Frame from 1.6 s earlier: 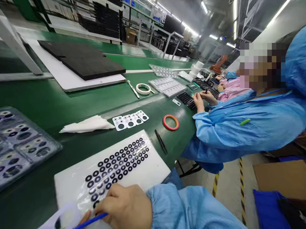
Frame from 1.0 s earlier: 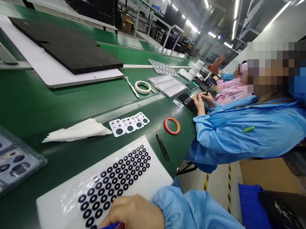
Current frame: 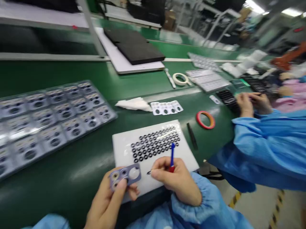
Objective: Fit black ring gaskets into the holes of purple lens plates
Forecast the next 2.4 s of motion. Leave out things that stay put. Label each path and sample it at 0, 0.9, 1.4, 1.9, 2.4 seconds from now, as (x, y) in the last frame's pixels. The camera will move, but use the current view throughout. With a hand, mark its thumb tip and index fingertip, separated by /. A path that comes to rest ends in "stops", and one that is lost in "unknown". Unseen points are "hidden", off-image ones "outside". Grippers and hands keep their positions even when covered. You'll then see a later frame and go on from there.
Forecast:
blue and red pick tool: (172, 159) (151, 165) (150, 167) (144, 186) (154, 170)
purple lens plate: (125, 176) (129, 182) (127, 183) (127, 182) (131, 181)
black ring gasket: (149, 172) (128, 177) stops
left hand: (124, 180)/(125, 173) (131, 183)/(136, 181) (128, 184)/(135, 181) stops
right hand: (149, 173)/(150, 175) (129, 175)/(132, 179) (128, 175)/(128, 179) (135, 183)/(127, 177) (142, 172)/(139, 173)

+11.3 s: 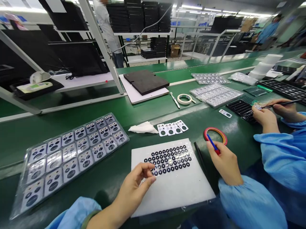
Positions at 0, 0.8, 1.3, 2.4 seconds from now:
blue and red pick tool: (213, 144) (188, 120) (172, 165) (153, 187)
purple lens plate: (182, 125) (183, 125) (156, 165) (138, 171)
left hand: (155, 177)/(155, 170) (132, 180)/(141, 189) (141, 183)/(149, 172) (138, 174)/(143, 179)
right hand: (207, 143)/(206, 145) (183, 127)/(190, 128) (168, 172)/(169, 162) (158, 185)/(153, 187)

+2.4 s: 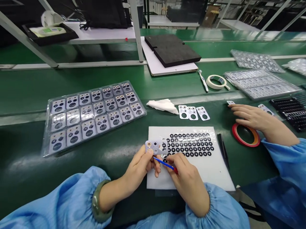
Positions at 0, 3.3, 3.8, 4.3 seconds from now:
blue and red pick tool: (166, 165) (175, 151) (175, 150) (182, 151)
right hand: (171, 164)/(166, 165) (161, 155)/(160, 156) (159, 152)/(159, 152) (165, 151)/(164, 153)

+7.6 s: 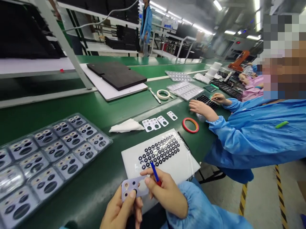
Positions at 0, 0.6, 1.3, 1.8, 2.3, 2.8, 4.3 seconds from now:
blue and red pick tool: (156, 174) (163, 169) (162, 171) (163, 171) (160, 166) (153, 174) (149, 181)
purple lens plate: (135, 187) (140, 189) (138, 193) (139, 194) (131, 182) (130, 179) (133, 187)
black ring gasket: (134, 191) (139, 194) (138, 198) (138, 198) (131, 187) (131, 184) (135, 190)
black ring gasket: hidden hidden (146, 172) (146, 172) (146, 172) hidden (131, 181)
left hand: (139, 190)/(139, 197) (138, 195)/(139, 179) (136, 199)/(137, 184) (137, 199)/(138, 184) (132, 187)/(130, 175) (133, 183)/(131, 174) (137, 188)/(138, 182)
right hand: (144, 178)/(140, 175) (147, 177)/(144, 177) (146, 179)/(143, 182) (147, 180)/(145, 183) (153, 169)/(153, 170) (151, 173)/(147, 172) (138, 183)/(134, 184)

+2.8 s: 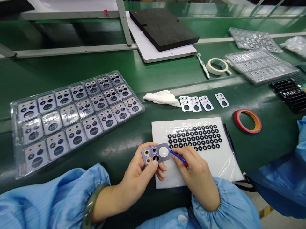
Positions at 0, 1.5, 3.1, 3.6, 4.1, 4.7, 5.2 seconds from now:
blue and red pick tool: (178, 157) (175, 165) hidden hidden (230, 169) (228, 97) (227, 91)
purple lens plate: (156, 154) (157, 163) (143, 145) (82, 96) hidden hidden hidden
black ring gasket: (156, 158) (159, 166) hidden hidden hidden hidden hidden
left hand: (159, 160)/(157, 148) (162, 166)/(163, 159) (138, 141)/(133, 136) (81, 88)/(78, 88) (99, 98)/(92, 91) (118, 110)/(113, 94) (151, 145)/(164, 139)
right hand: (176, 156)/(172, 153) (163, 161)/(159, 160) unknown

